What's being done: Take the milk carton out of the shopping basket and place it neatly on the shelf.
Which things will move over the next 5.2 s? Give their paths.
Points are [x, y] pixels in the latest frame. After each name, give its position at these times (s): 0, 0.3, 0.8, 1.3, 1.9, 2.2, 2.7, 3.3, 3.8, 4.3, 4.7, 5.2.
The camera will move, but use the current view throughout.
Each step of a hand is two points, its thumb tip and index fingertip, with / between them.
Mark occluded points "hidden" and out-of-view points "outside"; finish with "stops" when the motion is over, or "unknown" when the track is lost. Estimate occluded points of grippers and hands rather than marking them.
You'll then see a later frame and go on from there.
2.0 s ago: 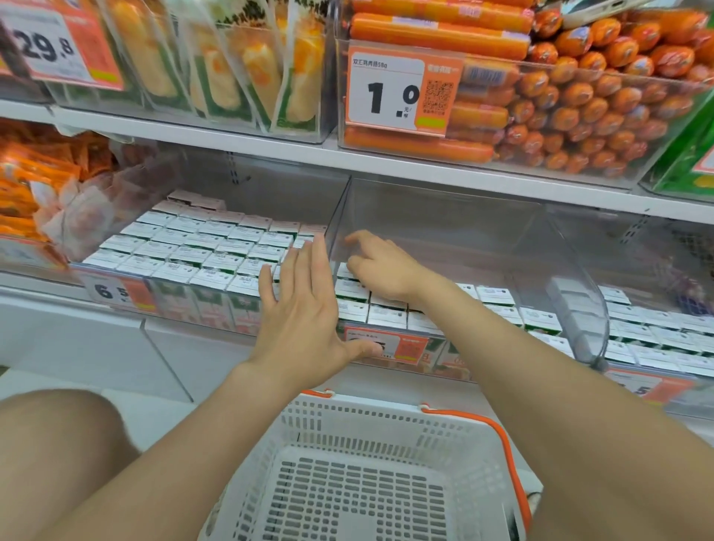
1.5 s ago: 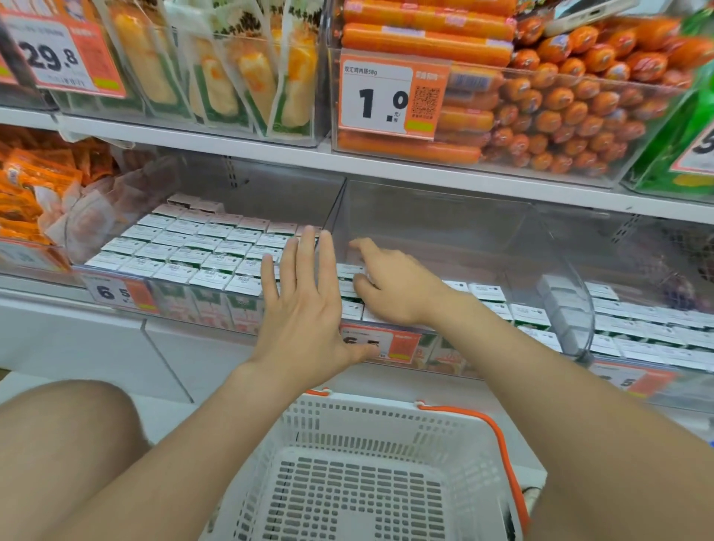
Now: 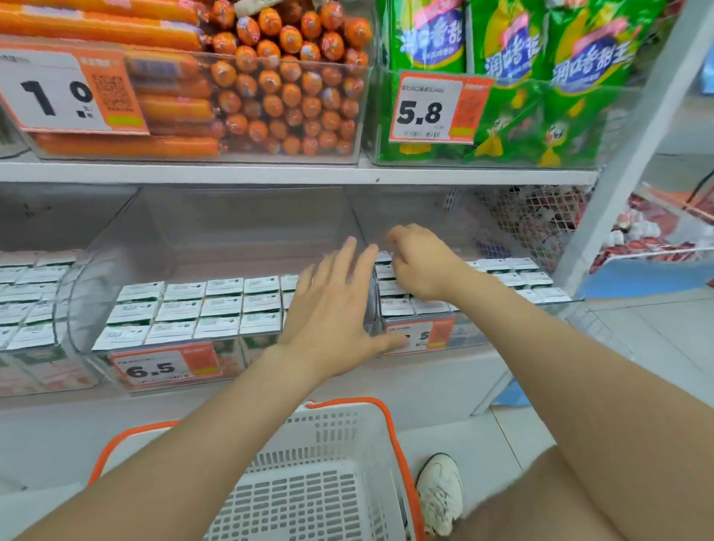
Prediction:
left hand: [410, 336]/[372, 242] [398, 329]/[367, 245] [397, 331]/[369, 246] [451, 323]/[411, 276] [463, 327]/[419, 295] [476, 312]/[459, 279] [480, 314]/[461, 280] [477, 309]/[456, 271] [477, 311]/[447, 279] [277, 297]/[267, 281] [252, 335]/[239, 289] [233, 352]/[207, 325]
right hand: [401, 258]/[393, 244] [369, 261]/[378, 266] [384, 270]/[364, 252] [440, 259]/[430, 258] [485, 244]/[470, 246] [484, 257]/[500, 279] [481, 259]/[475, 281] [507, 275]/[502, 256] [514, 267]/[513, 267] [322, 282]/[316, 280] [260, 288]/[274, 280] [246, 321]/[256, 293]

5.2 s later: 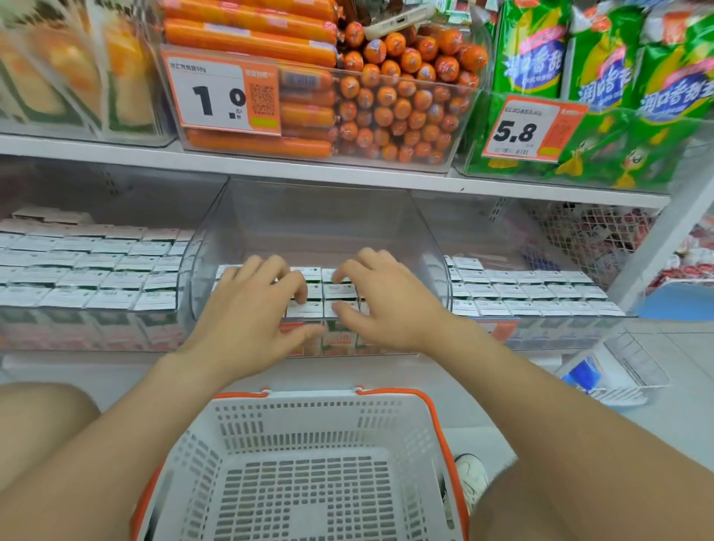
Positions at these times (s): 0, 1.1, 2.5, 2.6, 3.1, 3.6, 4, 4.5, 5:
clear plastic bin of milk cartons: [321, 281] [315, 268] stops
clear plastic bin of milk cartons: [519, 284] [519, 284] [495, 273] [490, 272] [500, 278] stops
left hand: [323, 332]/[300, 306] [271, 306]/[288, 291] [451, 293]/[433, 281] [444, 294]/[429, 280] [452, 315]/[437, 261] [442, 311]/[412, 250] [437, 309]/[412, 248] [377, 301]/[375, 259] [141, 288]/[130, 243]
right hand: [335, 306]/[340, 282] [335, 296]/[336, 287] [529, 305]/[528, 298] [524, 304]/[521, 298] [512, 295]/[495, 275] [427, 247]/[417, 245] [424, 247]/[427, 249] [424, 252]/[410, 250] [152, 269]/[147, 255]

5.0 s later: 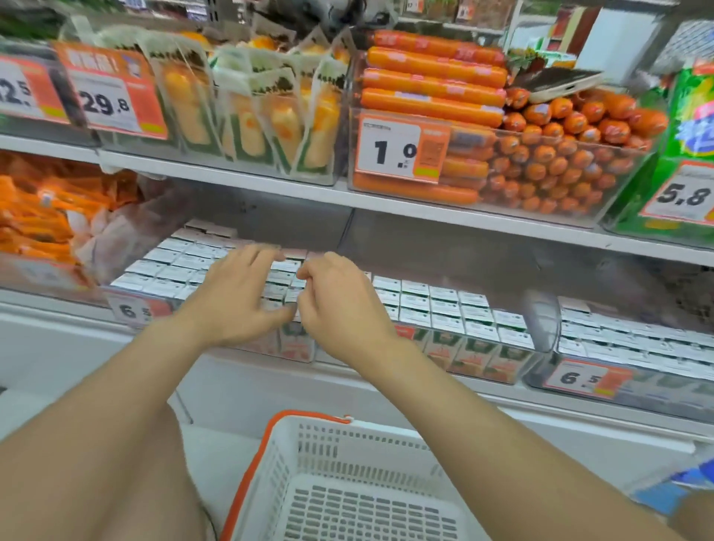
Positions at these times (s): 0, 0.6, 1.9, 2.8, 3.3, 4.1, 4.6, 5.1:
left hand: [297, 303]/[284, 262] [275, 332]/[258, 244] [271, 328]/[279, 298] [253, 305]/[243, 262] [237, 326]/[218, 248] [192, 257]/[147, 212] [181, 260]/[139, 216] [172, 257]/[164, 224]
right hand: [310, 288]/[303, 275] [288, 256]/[292, 266] [286, 309]/[295, 295] [260, 275]/[265, 266] [235, 232]/[247, 248] [216, 226]/[216, 230] [195, 226]/[204, 237] [195, 250]/[214, 241]

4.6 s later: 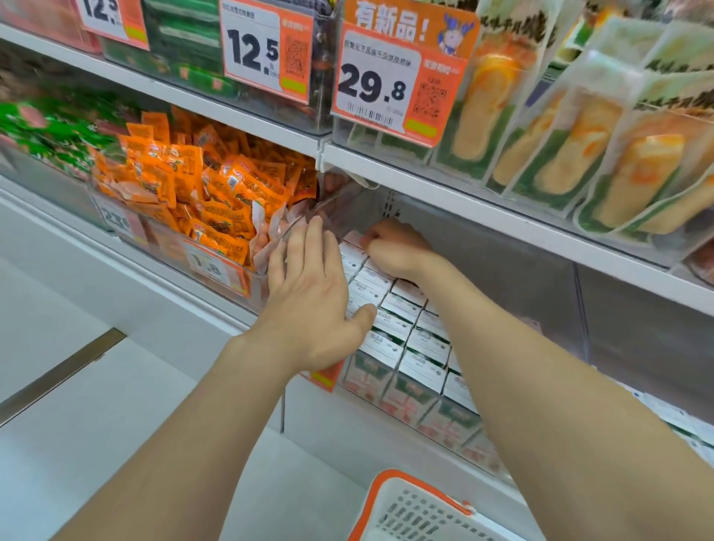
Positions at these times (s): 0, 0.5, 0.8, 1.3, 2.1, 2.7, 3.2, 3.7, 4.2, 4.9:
clear plastic bin of milk cartons: [664, 396] [664, 396] [664, 396] [664, 396] [664, 396] [664, 396] [664, 396] [685, 437] [706, 452] outside
clear plastic bin full of milk cartons: [422, 332] [422, 332] [422, 332] [422, 332] [423, 327] [425, 300] [413, 297] [412, 306] [398, 300] [398, 300]
left hand: [373, 299]/[329, 226] [365, 293]/[354, 242] [426, 374]/[416, 305] [442, 404]/[439, 318] [393, 384]/[393, 367] [395, 332]/[399, 331] [410, 351]/[432, 343] [618, 414]/[578, 405] [578, 392]/[586, 370] [552, 350]/[557, 320]
right hand: [365, 240]/[368, 253] [375, 278]/[390, 268] [455, 334]/[480, 320] [460, 330]/[505, 313] [492, 470]/[484, 431] [483, 393]/[487, 370] [497, 419]/[487, 391] [692, 513]/[673, 476] outside/[687, 470] [607, 384]/[617, 354]

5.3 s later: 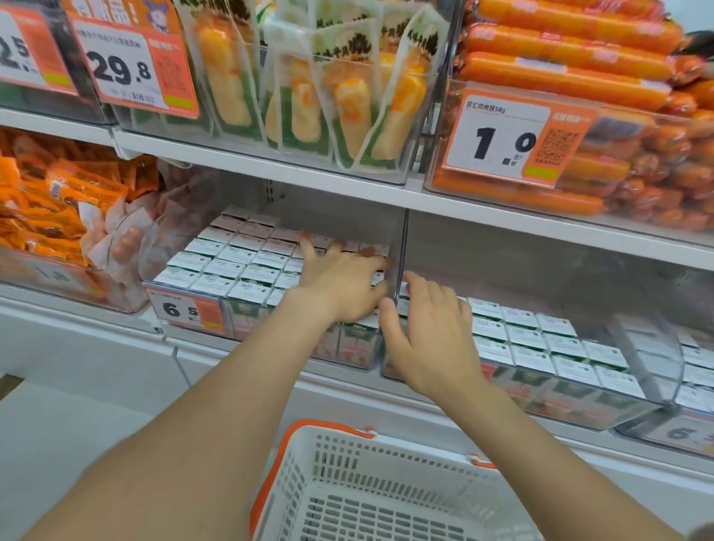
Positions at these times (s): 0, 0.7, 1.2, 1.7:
clear plastic bin of milk cartons: [681, 374] [681, 374] [681, 374] [697, 365]
left hand: [388, 278]/[392, 263] [440, 373]/[427, 346] [473, 384]/[492, 344] [689, 425]/[691, 369]
right hand: [388, 301]/[406, 276] [539, 390]/[526, 371] [555, 391]/[549, 364] outside

